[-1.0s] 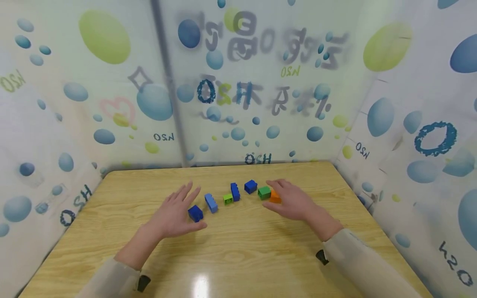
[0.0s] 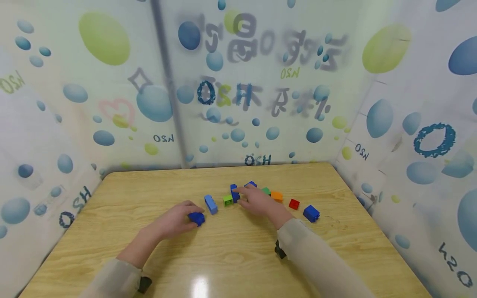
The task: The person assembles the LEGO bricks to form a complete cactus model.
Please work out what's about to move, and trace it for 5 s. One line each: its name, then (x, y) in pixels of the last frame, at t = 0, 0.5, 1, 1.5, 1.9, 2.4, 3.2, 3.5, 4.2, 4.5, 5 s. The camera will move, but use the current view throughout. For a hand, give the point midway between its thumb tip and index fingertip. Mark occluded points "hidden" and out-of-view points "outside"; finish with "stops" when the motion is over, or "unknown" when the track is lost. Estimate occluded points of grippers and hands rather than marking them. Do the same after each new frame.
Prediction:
dark blue square brick: (197, 218) (199, 220) (207, 223) (222, 225) (234, 223) (243, 218) (244, 221) (244, 224) stops
dark blue long brick: (235, 193) (238, 195) (246, 201) (254, 213) (256, 214) (265, 212) (257, 211) (251, 215) stops
left hand: (197, 220) (200, 223) (206, 226) (220, 228) (233, 225) (240, 219) (239, 221) (238, 221) (238, 221) (239, 218) (238, 217)
right hand: (231, 196) (232, 200) (242, 207) (252, 214) (252, 216) (261, 215) (252, 211) (247, 215) stops

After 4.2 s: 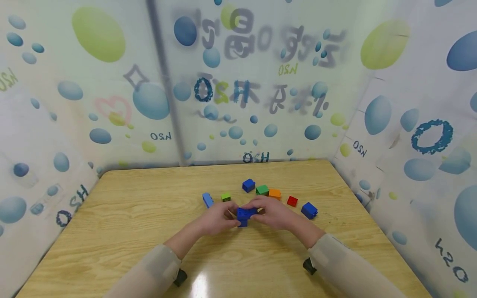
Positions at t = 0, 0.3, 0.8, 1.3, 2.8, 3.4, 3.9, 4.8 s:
left hand: (236, 219) (237, 216) (236, 215) (236, 215) (228, 199) (225, 195) (228, 197) (230, 194)

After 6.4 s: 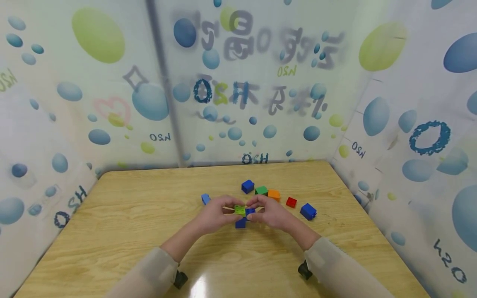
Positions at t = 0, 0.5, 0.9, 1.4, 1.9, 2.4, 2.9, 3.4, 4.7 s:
left hand: (240, 211) (240, 210) (239, 211) (239, 212) (238, 212) (238, 212) (239, 212) (217, 202) (206, 202)

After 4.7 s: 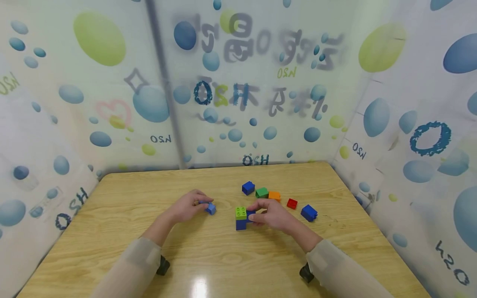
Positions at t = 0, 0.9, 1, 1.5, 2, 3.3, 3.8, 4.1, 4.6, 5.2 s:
light blue long brick: (209, 207) (209, 210) (211, 209) (225, 204) (234, 208) stops
left hand: (206, 203) (208, 210) (210, 208) (227, 201) (239, 208) stops

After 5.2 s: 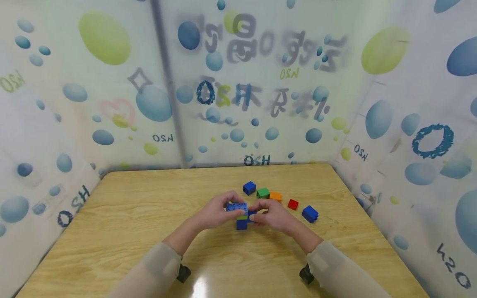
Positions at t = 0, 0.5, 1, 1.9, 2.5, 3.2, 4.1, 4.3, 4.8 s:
dark blue square brick: (249, 188) (249, 188) (249, 188) (234, 190) (219, 189) (219, 191) (225, 200) stops
left hand: (241, 208) (232, 189) (243, 183) (235, 190) (216, 186) (218, 189) (226, 200) stops

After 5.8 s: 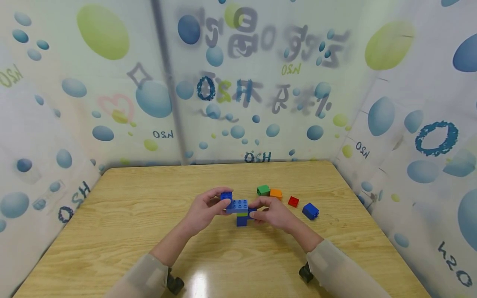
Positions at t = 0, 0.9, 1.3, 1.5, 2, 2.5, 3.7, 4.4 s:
right hand: (246, 212) (246, 212) (246, 212) (246, 212) (246, 212) (246, 212) (244, 211) (276, 197)

